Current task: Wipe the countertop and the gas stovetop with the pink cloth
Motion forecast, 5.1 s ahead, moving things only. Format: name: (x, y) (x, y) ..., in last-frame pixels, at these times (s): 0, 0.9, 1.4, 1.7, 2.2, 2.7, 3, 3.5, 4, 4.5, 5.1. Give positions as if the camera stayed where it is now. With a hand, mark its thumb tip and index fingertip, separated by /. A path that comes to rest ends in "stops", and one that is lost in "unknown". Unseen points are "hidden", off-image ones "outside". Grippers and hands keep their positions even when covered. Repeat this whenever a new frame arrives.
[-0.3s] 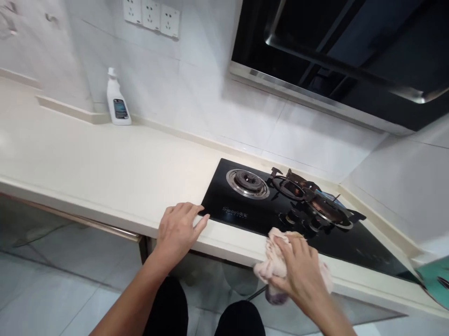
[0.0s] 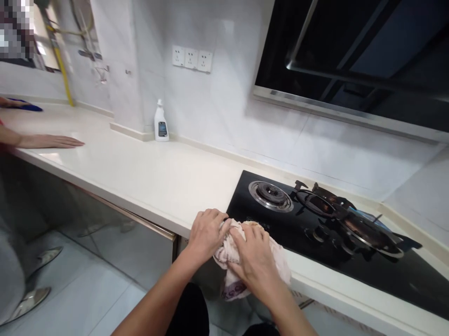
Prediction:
pink cloth with purple band: (244, 259) (228, 222) (220, 183) (197, 178) (142, 202) (159, 210) (187, 190) (222, 177) (208, 189) (179, 217) (263, 258)
left hand: (229, 221)/(230, 219) (179, 227)/(184, 221) (193, 246)/(192, 238) (191, 243)/(192, 235) (180, 237)/(183, 228) (165, 241)/(171, 231) (147, 216)/(152, 208) (143, 204)/(154, 201) (144, 204)/(154, 205) (143, 207)/(153, 205) (143, 206)/(151, 201)
right hand: (233, 262)/(229, 232) (220, 213)/(219, 201) (215, 175)/(220, 173) (190, 171)/(199, 168) (128, 201)/(130, 190) (158, 209)/(154, 197) (186, 185)/(189, 176) (222, 174)/(229, 168) (210, 188)/(218, 179) (172, 229)/(178, 205) (272, 277)/(264, 247)

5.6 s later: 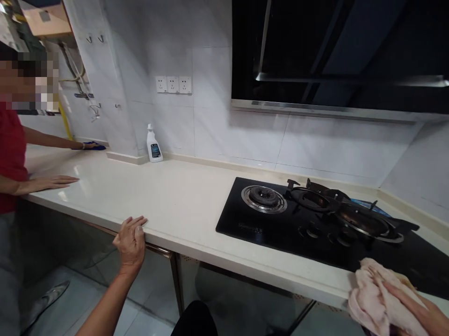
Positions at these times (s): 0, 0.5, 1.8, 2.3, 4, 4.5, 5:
pink cloth with purple band: (379, 299) (294, 252) (270, 230) (283, 239) stops
left hand: (139, 228)/(147, 222) (139, 231)/(147, 223) (226, 229)/(231, 221) (297, 217)/(296, 213) (290, 218)/(289, 220) stops
right hand: (395, 321)/(386, 284) (294, 252)/(297, 223) (277, 232)/(275, 215) outside unknown

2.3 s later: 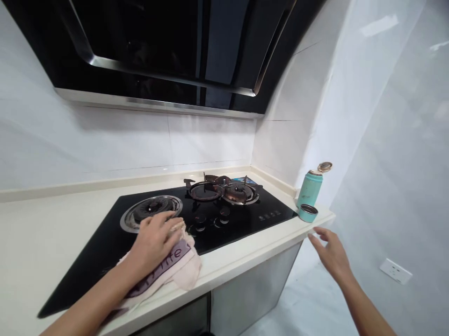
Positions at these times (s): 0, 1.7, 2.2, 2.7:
teal thermos bottle with flip lid: (310, 189) hidden hidden (317, 197)
left hand: (179, 230)/(182, 223) (176, 232)/(178, 234) stops

